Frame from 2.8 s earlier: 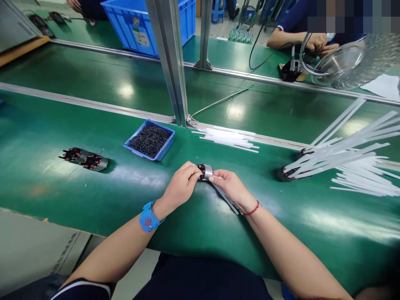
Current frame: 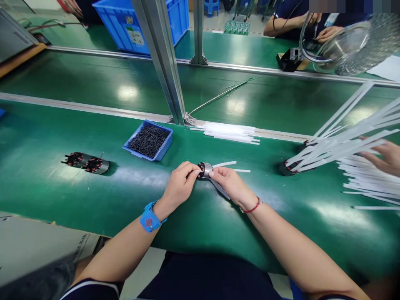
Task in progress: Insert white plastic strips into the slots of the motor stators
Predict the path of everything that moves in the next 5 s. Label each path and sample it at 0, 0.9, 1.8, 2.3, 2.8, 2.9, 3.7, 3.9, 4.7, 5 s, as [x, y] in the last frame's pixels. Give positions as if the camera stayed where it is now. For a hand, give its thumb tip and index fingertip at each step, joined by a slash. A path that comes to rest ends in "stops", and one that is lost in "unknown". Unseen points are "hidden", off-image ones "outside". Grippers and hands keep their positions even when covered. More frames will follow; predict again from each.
motor stator with copper windings: [204, 171] [189, 176] [161, 197] [170, 192] [172, 193] [171, 193] [164, 195] [169, 197] [277, 227] [289, 245]
small black sleeve: hidden hidden [166, 163] [174, 185] [174, 185] [173, 185] hidden hidden hidden hidden
left hand: [198, 170]/[200, 174] [189, 184]/[187, 183] [165, 191]/[171, 187] [170, 186]/[174, 189] [169, 186]/[174, 189] [169, 186]/[174, 188] [168, 194]/[161, 180] [171, 195]/[165, 181] [284, 243]/[304, 224] [298, 259]/[320, 247]
right hand: [209, 173]/[212, 178] [197, 145]/[195, 140] [163, 161]/[165, 159] [175, 182]/[177, 181] [176, 185]/[175, 186] [176, 185]/[174, 186] [165, 184]/[165, 188] [165, 188]/[169, 188] [310, 246]/[297, 220] [327, 263]/[308, 232]

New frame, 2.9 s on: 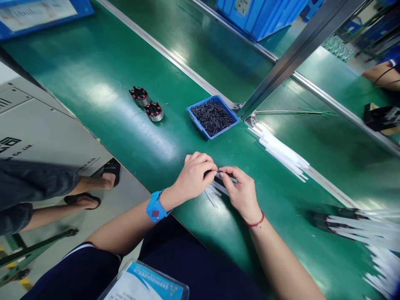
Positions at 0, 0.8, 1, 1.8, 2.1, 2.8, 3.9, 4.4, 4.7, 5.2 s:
motor stator with copper windings: [208, 176] [206, 173] [210, 175] outside outside outside outside [359, 286] [361, 278] [364, 266]
motor stator with copper windings: [154, 112] [154, 112] [154, 112] [154, 112] [154, 112] [154, 112] [154, 112] [154, 112] [154, 112] [178, 139]
left hand: [214, 170]/[216, 174] [206, 175]/[204, 158] [210, 178]/[210, 162] [321, 298]/outside outside [322, 285]/[340, 279] [338, 296]/[348, 282] [323, 263]/[321, 244] [210, 147]/[212, 139] [180, 147]/[182, 138]
right hand: [223, 174]/[218, 173] [213, 166]/[209, 169] [214, 170]/[218, 172] outside/[356, 290] outside outside/[382, 295] [310, 288]/[358, 285] [342, 275]/[352, 268] unknown

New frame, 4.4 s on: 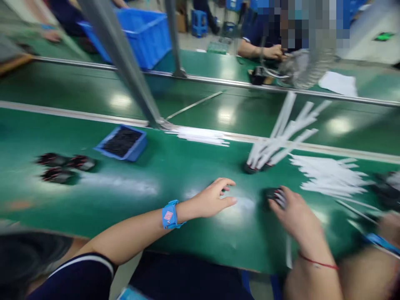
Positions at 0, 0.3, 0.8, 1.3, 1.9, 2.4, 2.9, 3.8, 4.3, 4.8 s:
motor stator with copper windings: [276, 198] [277, 192] [280, 182] [283, 171] stops
motor stator with copper windings: [82, 163] [82, 163] [91, 179] [127, 194] [142, 189] [140, 190] [139, 190] [137, 193] [135, 199] [160, 192]
left hand: [235, 200]/[236, 186] [107, 170]/[107, 163] [99, 183]/[99, 175] [133, 190]/[142, 183] [153, 185]/[157, 189] [154, 184]/[158, 189] [154, 184]/[157, 190] [156, 196]/[150, 179] [159, 206]/[158, 188] [178, 201]/[179, 186]

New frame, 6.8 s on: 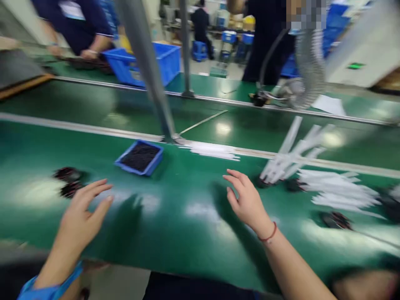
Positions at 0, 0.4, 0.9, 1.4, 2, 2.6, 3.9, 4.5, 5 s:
motor stator with copper windings: [68, 175] [68, 175] [81, 183] [166, 191] [182, 184] stops
motor stator with copper windings: [71, 190] [71, 190] [85, 198] [171, 211] [202, 209] [216, 206] [218, 207] [215, 211] [216, 215]
small black sleeve: hidden hidden hidden hidden [217, 215] [229, 203] [226, 203] [221, 205] hidden
left hand: [109, 198]/[113, 186] [32, 218]/[26, 208] [71, 190]/[79, 186] [170, 202]/[168, 190] [199, 218]/[203, 214] [224, 206]/[225, 209] [223, 204]/[224, 211] [216, 221]/[214, 207] [224, 223]/[223, 213]
right hand: [230, 189]/[222, 178] [144, 160]/[141, 156] [128, 158]/[134, 161] [169, 174]/[167, 174] [221, 215]/[221, 219] [233, 202]/[234, 203] [228, 206]/[225, 211] [221, 206]/[222, 210] [231, 222]/[220, 209]

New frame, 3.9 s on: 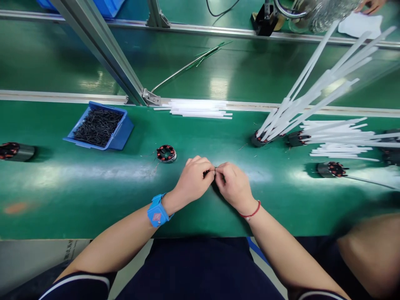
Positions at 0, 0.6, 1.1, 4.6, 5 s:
motor stator with copper windings: [207, 174] [204, 179] [203, 184] hidden [302, 168]
motor stator with copper windings: [16, 152] [16, 152] [16, 152] [16, 152] [38, 162]
left hand: [212, 170]/[214, 177] [206, 188]/[203, 174] [212, 191]/[211, 181] outside [40, 161]/[40, 163]
right hand: [218, 172]/[215, 177] [210, 173]/[211, 177] [221, 188]/[207, 178] [92, 128]/[96, 127] [81, 127]/[91, 129]

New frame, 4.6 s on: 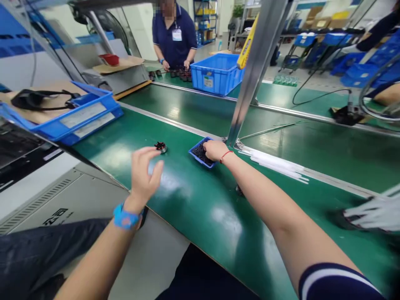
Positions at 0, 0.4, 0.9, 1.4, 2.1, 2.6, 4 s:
motor stator with copper windings: [161, 148] [167, 157] [242, 222] [270, 217] [274, 224] [274, 223] [275, 231]
small black sleeve: hidden hidden hidden [300, 224] [289, 227] [287, 227] hidden
left hand: [162, 157]/[159, 149] [175, 158]/[171, 158] [248, 233]/[242, 221] [281, 223]/[284, 219] [282, 222]/[284, 228] [282, 222]/[283, 227] [287, 245]/[284, 232]
right hand: [207, 151]/[206, 151] [206, 149]/[205, 151] [215, 148]/[212, 150] [303, 219]/[303, 222] [300, 233]/[301, 233] [291, 232]/[289, 229] [293, 248]/[285, 227]

